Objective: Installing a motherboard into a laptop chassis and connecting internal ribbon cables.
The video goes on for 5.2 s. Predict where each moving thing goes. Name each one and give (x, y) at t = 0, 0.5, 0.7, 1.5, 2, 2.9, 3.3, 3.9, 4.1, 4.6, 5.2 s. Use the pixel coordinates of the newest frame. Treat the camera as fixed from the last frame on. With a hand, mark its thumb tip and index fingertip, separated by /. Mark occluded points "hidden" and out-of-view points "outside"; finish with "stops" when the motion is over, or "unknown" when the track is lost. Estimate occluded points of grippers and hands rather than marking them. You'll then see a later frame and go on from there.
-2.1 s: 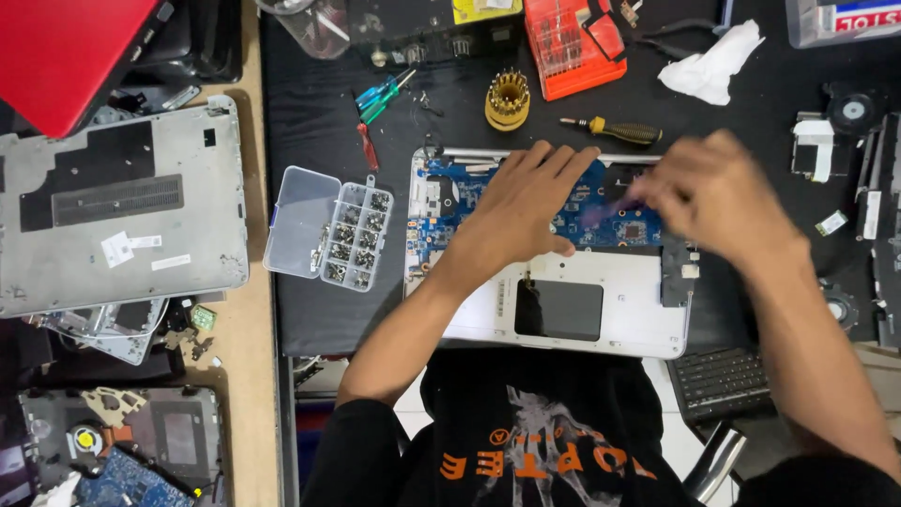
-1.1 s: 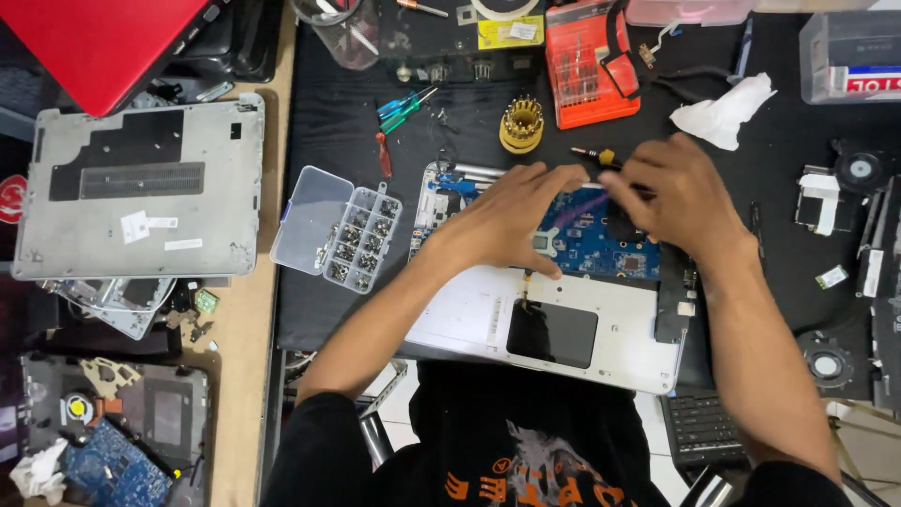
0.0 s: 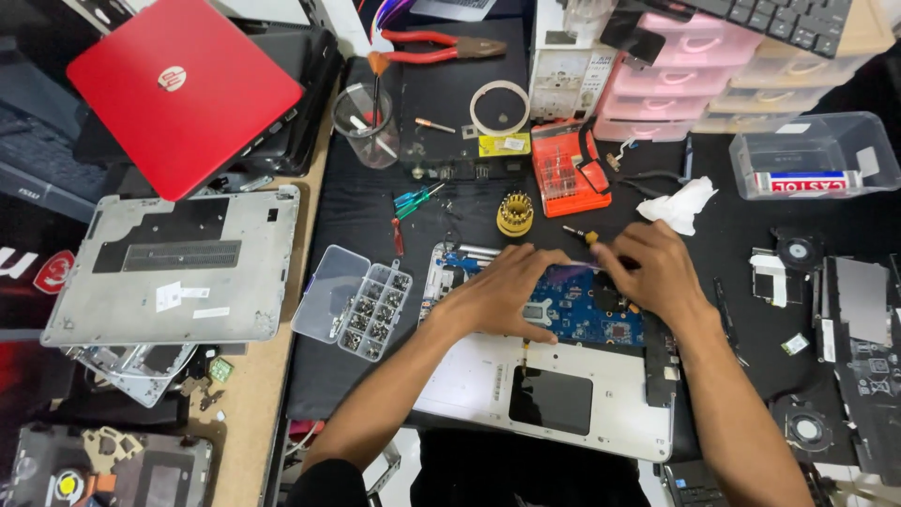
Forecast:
purple toothbrush: (580, 269) (588, 263) (583, 286) (569, 324) (577, 283) (572, 277) (581, 258) (560, 279) (545, 320) (576, 270) (549, 293)
left hand: (552, 346)/(565, 264) (553, 346)/(565, 263) (553, 345)/(564, 264) (540, 356)/(563, 270) (541, 352)/(561, 264) (531, 345)/(552, 264) (532, 346)/(552, 266) (521, 344)/(544, 262) stops
right hand: (592, 242)/(614, 262) (604, 243)/(622, 260) (593, 259)/(612, 272) (577, 308)/(599, 317) (588, 268)/(611, 283) (580, 260)/(601, 274) (587, 243)/(612, 256) (567, 268)/(582, 275) (549, 304)/(574, 303) (576, 247)/(598, 263) (553, 283)/(569, 283)

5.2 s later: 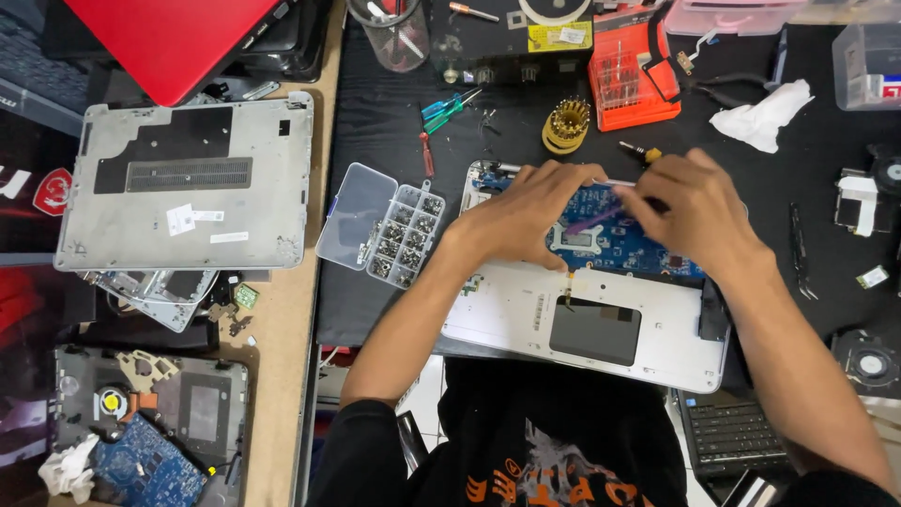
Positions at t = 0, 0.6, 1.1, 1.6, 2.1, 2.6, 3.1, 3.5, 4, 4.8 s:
blue laptop motherboard: (588, 224) (588, 224) (588, 224) (588, 227) (593, 219) (714, 146) (807, 149) (811, 155) (690, 189) (578, 231)
purple toothbrush: (602, 217) (622, 195) (607, 224) (619, 221) (652, 255) (809, 232) (881, 253) (888, 257) (791, 274) (643, 280)
left hand: (568, 276)/(604, 182) (570, 275)/(603, 185) (568, 274)/(601, 185) (565, 273)/(600, 199) (561, 275)/(586, 199) (545, 165)/(521, 128) (522, 158)/(549, 174) (556, 208)/(608, 220) (510, 144)/(520, 175) (533, 168)/(543, 195)
right hand: (609, 206)/(626, 205) (614, 192)/(641, 201) (619, 206)/(640, 207) (635, 204)/(654, 211) (643, 295)/(654, 206) (771, 237)/(829, 167) (835, 249)/(820, 248) (832, 254)/(871, 210) (750, 274)/(795, 215) (637, 280)/(636, 231)

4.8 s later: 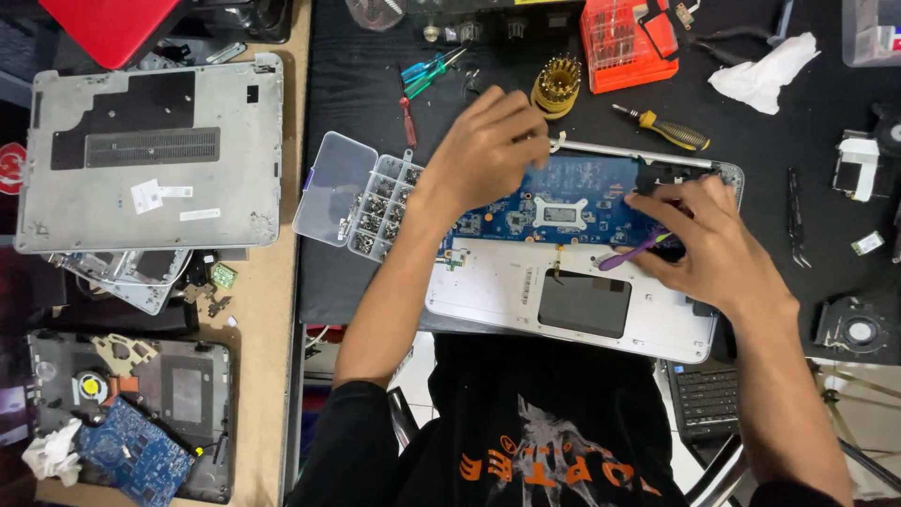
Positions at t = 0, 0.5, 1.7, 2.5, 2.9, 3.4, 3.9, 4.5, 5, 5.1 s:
purple toothbrush: (636, 251) (662, 164) (583, 190) (583, 213) (589, 209) (587, 186) (592, 168) (574, 182) (582, 165) (576, 182)
left hand: (522, 133)/(532, 162) (554, 186)/(562, 143) (543, 201)/(550, 154) (541, 203)/(550, 154) (540, 204)/(547, 155) (541, 202)/(550, 154) (541, 203)/(548, 154) (538, 208)/(548, 154) (538, 212)/(550, 152) (536, 215)/(550, 153)
right hand: (630, 251)/(630, 199) (672, 181)/(686, 160) (601, 188)/(604, 175) (602, 207)/(606, 193) (601, 214)/(605, 196) (605, 184)/(609, 174) (603, 161)/(610, 155) (594, 182)/(586, 171) (627, 169)/(601, 165) (615, 185)/(589, 175)

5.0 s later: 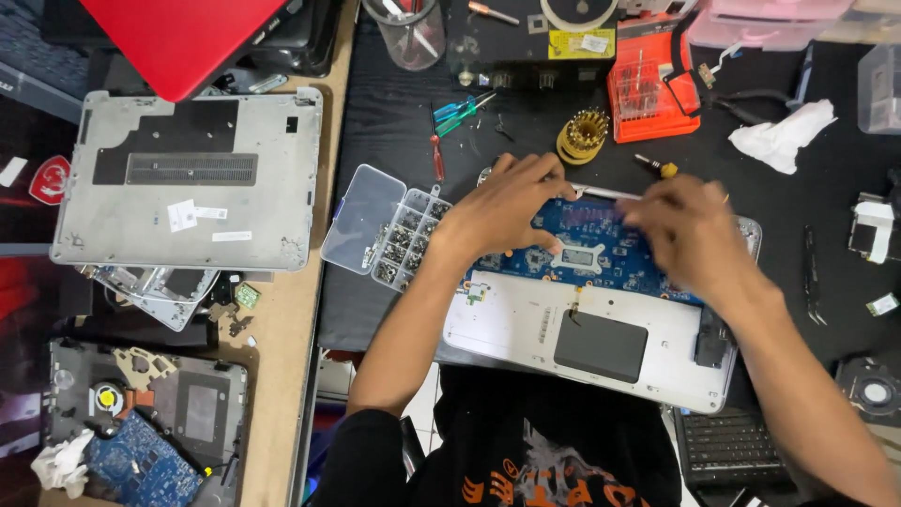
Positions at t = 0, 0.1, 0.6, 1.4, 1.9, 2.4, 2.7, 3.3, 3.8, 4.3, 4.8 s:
purple toothbrush: (602, 213) (596, 228) (574, 234) (577, 248) (572, 267) (565, 259) (557, 278) (549, 259) (524, 275) (511, 269) (496, 266)
left hand: (558, 255)/(572, 198) (556, 258)/(572, 199) (553, 275)/(565, 198) (533, 245)/(559, 201) (531, 243)/(558, 204) (538, 249)/(552, 201) (541, 243)/(552, 206) (539, 224)/(549, 206) (541, 222)/(548, 203) (544, 222)/(545, 199) (546, 219)/(541, 201)
right hand: (647, 220)/(621, 215) (634, 234)/(609, 222) (608, 230)/(601, 238) (635, 249)/(597, 239) (613, 271)/(586, 262) (617, 257)/(597, 267) (601, 277)/(586, 287) (605, 265)/(570, 263) (580, 273)/(544, 273) (562, 269)/(533, 267) (545, 271)/(518, 267)

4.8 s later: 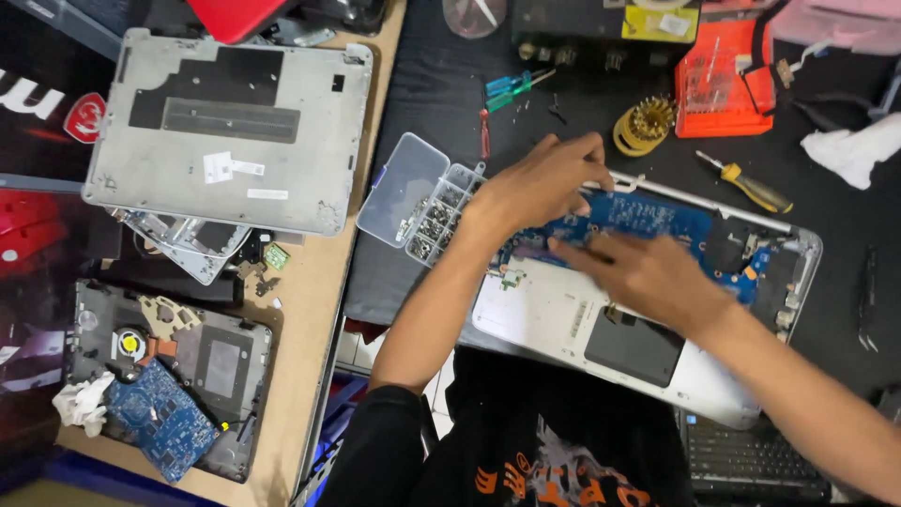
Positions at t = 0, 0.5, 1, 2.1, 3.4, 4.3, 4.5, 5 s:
purple toothbrush: (538, 252) (521, 265) (509, 278) (533, 267) (514, 287) (507, 284) (525, 293) (504, 286)
left hand: (597, 208)/(594, 189) (590, 221)/(601, 190) (595, 218)/(598, 189) (493, 275)/(486, 268) (489, 270)/(483, 274) (462, 268)/(479, 275) stops
right hand: (590, 262)/(561, 255) (569, 268)/(540, 264) (558, 280)/(529, 278) (576, 279)/(549, 270) (564, 304)/(537, 288) (553, 308)/(527, 289) (569, 318)/(541, 297) (551, 312)/(523, 291)

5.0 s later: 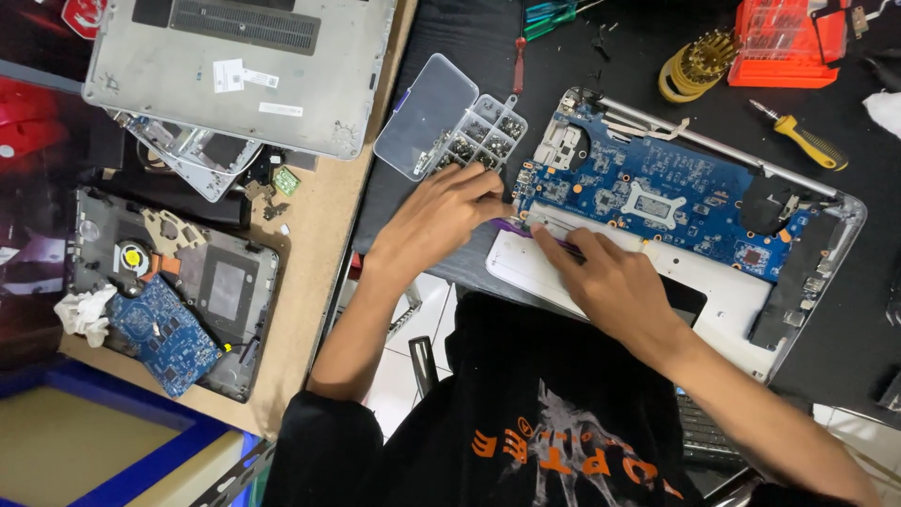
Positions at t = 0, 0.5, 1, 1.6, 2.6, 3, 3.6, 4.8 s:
purple toothbrush: (522, 231) (517, 227) (549, 234) (525, 226) (548, 210) (543, 208) (541, 197) (563, 177)
left hand: (478, 210)/(497, 218) (479, 208)/(498, 218) (485, 203)/(503, 214) (493, 223)/(500, 232) (511, 226)/(496, 231) (523, 233)/(506, 231) (530, 219)/(504, 225) (529, 215)/(506, 225)
right hand: (569, 261)/(542, 237) (566, 253)/(536, 232) (594, 261)/(566, 240) (563, 243)/(551, 237) (576, 238)/(586, 245) (570, 231)/(584, 243) (563, 214)/(557, 214) (588, 201)/(578, 193)

